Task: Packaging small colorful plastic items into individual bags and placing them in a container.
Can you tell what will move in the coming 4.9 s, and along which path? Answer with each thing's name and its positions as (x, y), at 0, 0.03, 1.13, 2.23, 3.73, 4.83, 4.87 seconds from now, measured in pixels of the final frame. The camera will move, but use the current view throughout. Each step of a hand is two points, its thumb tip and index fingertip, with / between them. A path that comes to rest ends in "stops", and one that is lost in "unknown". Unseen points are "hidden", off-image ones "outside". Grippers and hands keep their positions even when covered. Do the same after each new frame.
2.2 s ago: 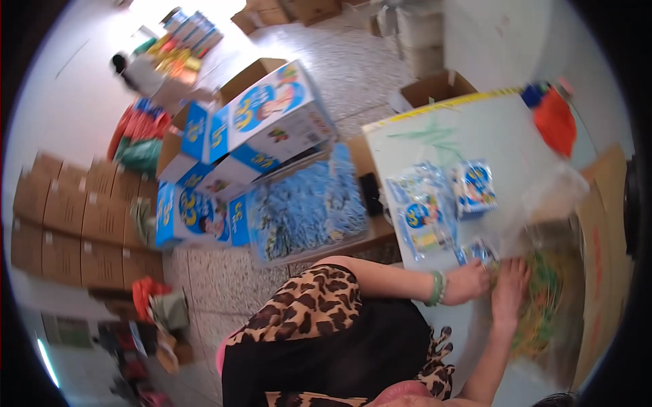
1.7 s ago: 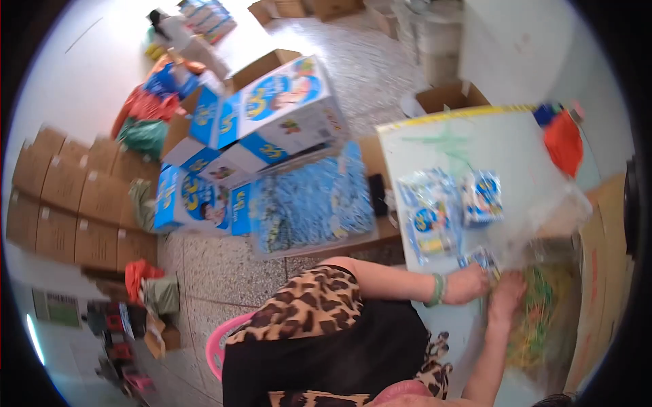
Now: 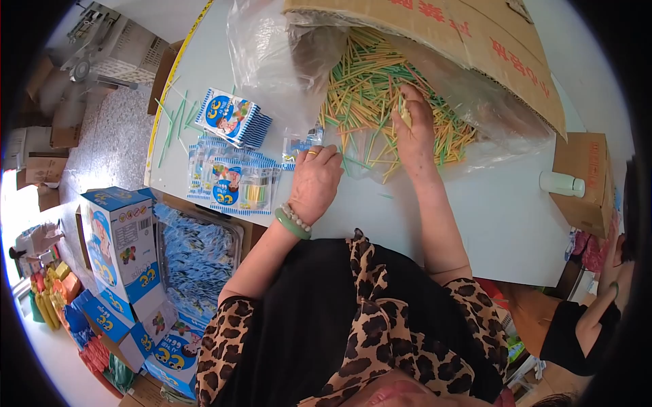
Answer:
small blue-striped plastic bag: (302, 144) (302, 144) (302, 144) (307, 149) (347, 142) (386, 173) (391, 173)
bunch of colorful plastic straws: (405, 115) (403, 119) (377, 142) hidden hidden hidden hidden
left hand: (338, 171)/(339, 154) (339, 172)/(339, 154) (302, 147)/(279, 140) (272, 141)/(261, 151) (330, 151)/(325, 160) (371, 151)/(358, 157) (375, 151)/(363, 157)
right hand: (395, 111)/(398, 96) (393, 113)/(396, 98) (367, 139)/(368, 133) (326, 144)/(325, 125) (346, 152)/(347, 139) (494, 262)/(501, 256) (494, 273)/(500, 268)

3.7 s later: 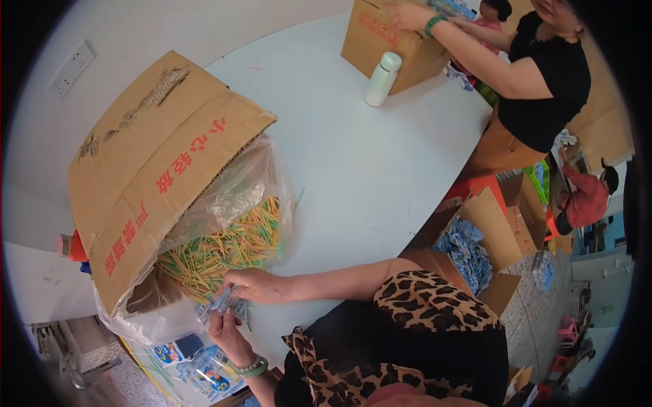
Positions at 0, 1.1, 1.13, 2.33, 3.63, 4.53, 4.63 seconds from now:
small blue-striped plastic bag: (220, 303) (252, 282) (254, 278) (344, 219) (324, 210) (311, 240) (307, 248)
bunch of colorful plastic straws: hidden hidden hidden hidden hidden (504, 244) (494, 233)
left hand: (228, 309)/(232, 316) (244, 281)/(243, 293) (245, 278)/(244, 290) (342, 211)/(340, 217) (309, 219)/(323, 208) (304, 238)/(303, 245) (300, 247)/(299, 255)
right hand: (236, 298)/(227, 290) (413, 205)/(412, 194) (425, 208)/(424, 198) (528, 278)/(531, 277) (509, 348)/(509, 355) (514, 235)/(514, 234) (501, 220)/(501, 218)

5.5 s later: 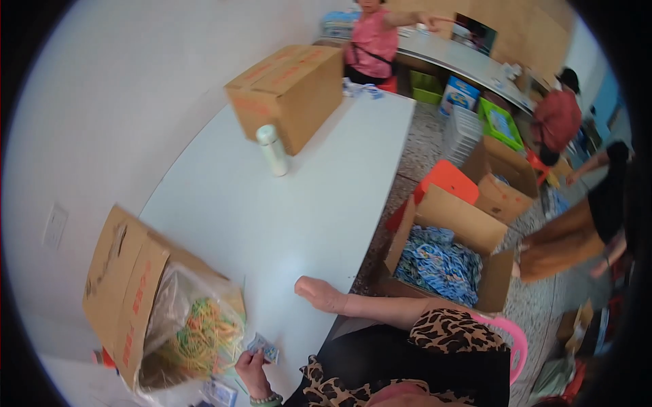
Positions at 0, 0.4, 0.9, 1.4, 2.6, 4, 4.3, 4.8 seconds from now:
small blue-striped plastic bag: (263, 349) (252, 371) outside outside (252, 379) (233, 387) (236, 384) (245, 386)
bunch of colorful plastic straws: (338, 294) (279, 316) hidden hidden (216, 380) (230, 386) (243, 390) (247, 401)
left hand: (259, 350)/(261, 356) (257, 377)/(254, 378) outside outside (250, 382)/(251, 383) (239, 389)/(239, 386) (235, 395)/(235, 389) (245, 390)/(242, 385)
right hand: (299, 291)/(299, 290) (264, 315)/(267, 315) (280, 396)/(278, 392) (263, 390)/(265, 386) (201, 372)/(204, 370) (231, 389)/(229, 385) (244, 375)/(237, 374) (249, 382)/(248, 382)

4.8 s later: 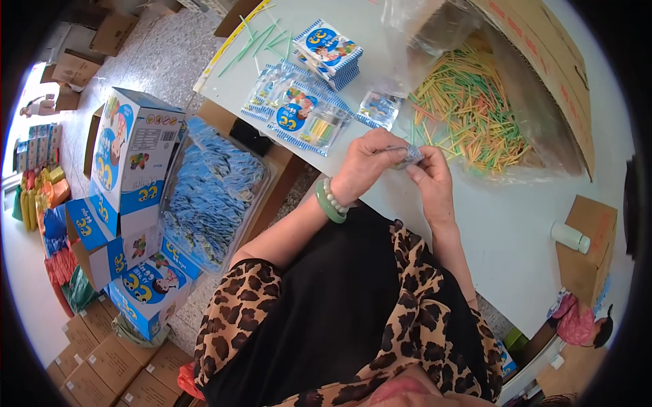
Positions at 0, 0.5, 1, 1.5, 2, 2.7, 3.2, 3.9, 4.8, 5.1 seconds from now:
small blue-striped plastic bag: (406, 156) (311, 106) (304, 119) (303, 122) hidden hidden hidden hidden hidden hidden
stack of filled blue-striped bags: (296, 109) (296, 109) (298, 111) (298, 115) (304, 125) (336, 142) (326, 134) (321, 138) (345, 123) (345, 119)
bunch of colorful plastic straws: (370, 144) (340, 137) (316, 131) (311, 132) hidden hidden hidden hidden hidden hidden
left hand: (403, 156)/(407, 151) (326, 111)/(324, 101) (275, 85)/(255, 87) (286, 82)/(284, 85) (307, 149)/(299, 109) (330, 169)/(320, 111) (318, 167)/(315, 107) (324, 158)/(316, 106) (345, 140)/(334, 101) (342, 152)/(338, 105)
right hand: (412, 163)/(411, 162) (364, 168)/(361, 165) (332, 138)/(352, 140) (325, 132)/(346, 133) (325, 148)/(346, 129) (344, 162)/(347, 122) (341, 160)/(345, 118) (339, 159)/(332, 120) (350, 150)/(362, 111) (344, 148)/(364, 107)

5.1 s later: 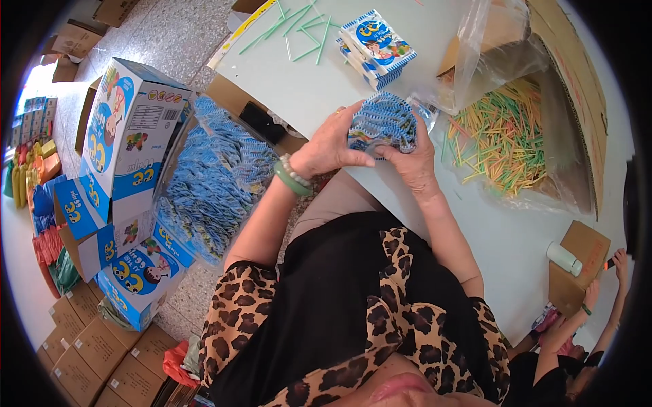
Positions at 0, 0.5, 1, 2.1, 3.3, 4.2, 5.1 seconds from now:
stack of filled blue-striped bags: (383, 124) (398, 156) (389, 147) (216, 133) hidden hidden hidden
left hand: (376, 159)/(374, 107) (382, 170)/(389, 131) (377, 171)/(375, 126) (218, 144)/(214, 123) (194, 135)/(184, 131) (397, 112)/(377, 100) (367, 95)/(356, 86)
right hand: (373, 152)/(398, 112) (381, 178)/(406, 129) (377, 175)/(401, 123) (220, 160)/(220, 143) (357, 181)/(351, 170) (441, 187)/(444, 176) (427, 102)/(428, 98)

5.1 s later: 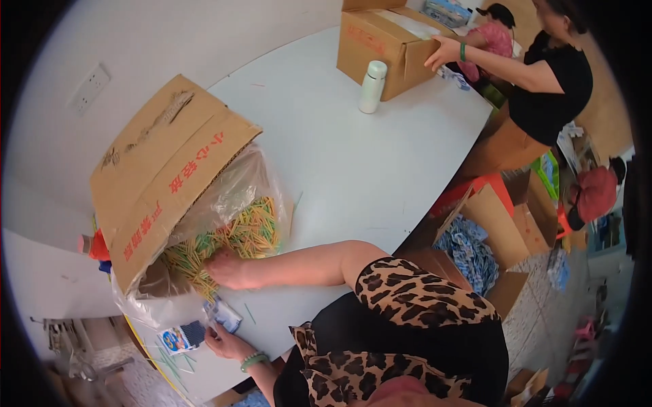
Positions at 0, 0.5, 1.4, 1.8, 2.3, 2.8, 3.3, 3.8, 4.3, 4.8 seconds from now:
small blue-striped plastic bag: (223, 314) (223, 314) (223, 314) (226, 312) (221, 327) (255, 312) (259, 310) (261, 306) (269, 301) (256, 304)
bunch of colorful plastic straws: hidden hidden hidden hidden hidden (265, 292) (251, 299) (234, 308) (248, 296) (261, 308)
left hand: (216, 328)/(211, 331) (235, 319)/(229, 317) (253, 320)/(244, 314) (227, 310)/(216, 322) (231, 328)/(227, 335) (256, 309)/(256, 314) (261, 311)/(260, 316) (263, 307)/(263, 310) (268, 303)/(270, 304) (256, 309)/(258, 315)
right hand: (222, 278)/(220, 273) (233, 234)/(229, 226) (260, 316)/(260, 313) (263, 315)/(258, 311) (259, 312)/(250, 306) (258, 303)/(258, 300) (262, 301)/(258, 298) (221, 291)/(221, 293) (238, 279)/(242, 279) (262, 280)/(261, 279)

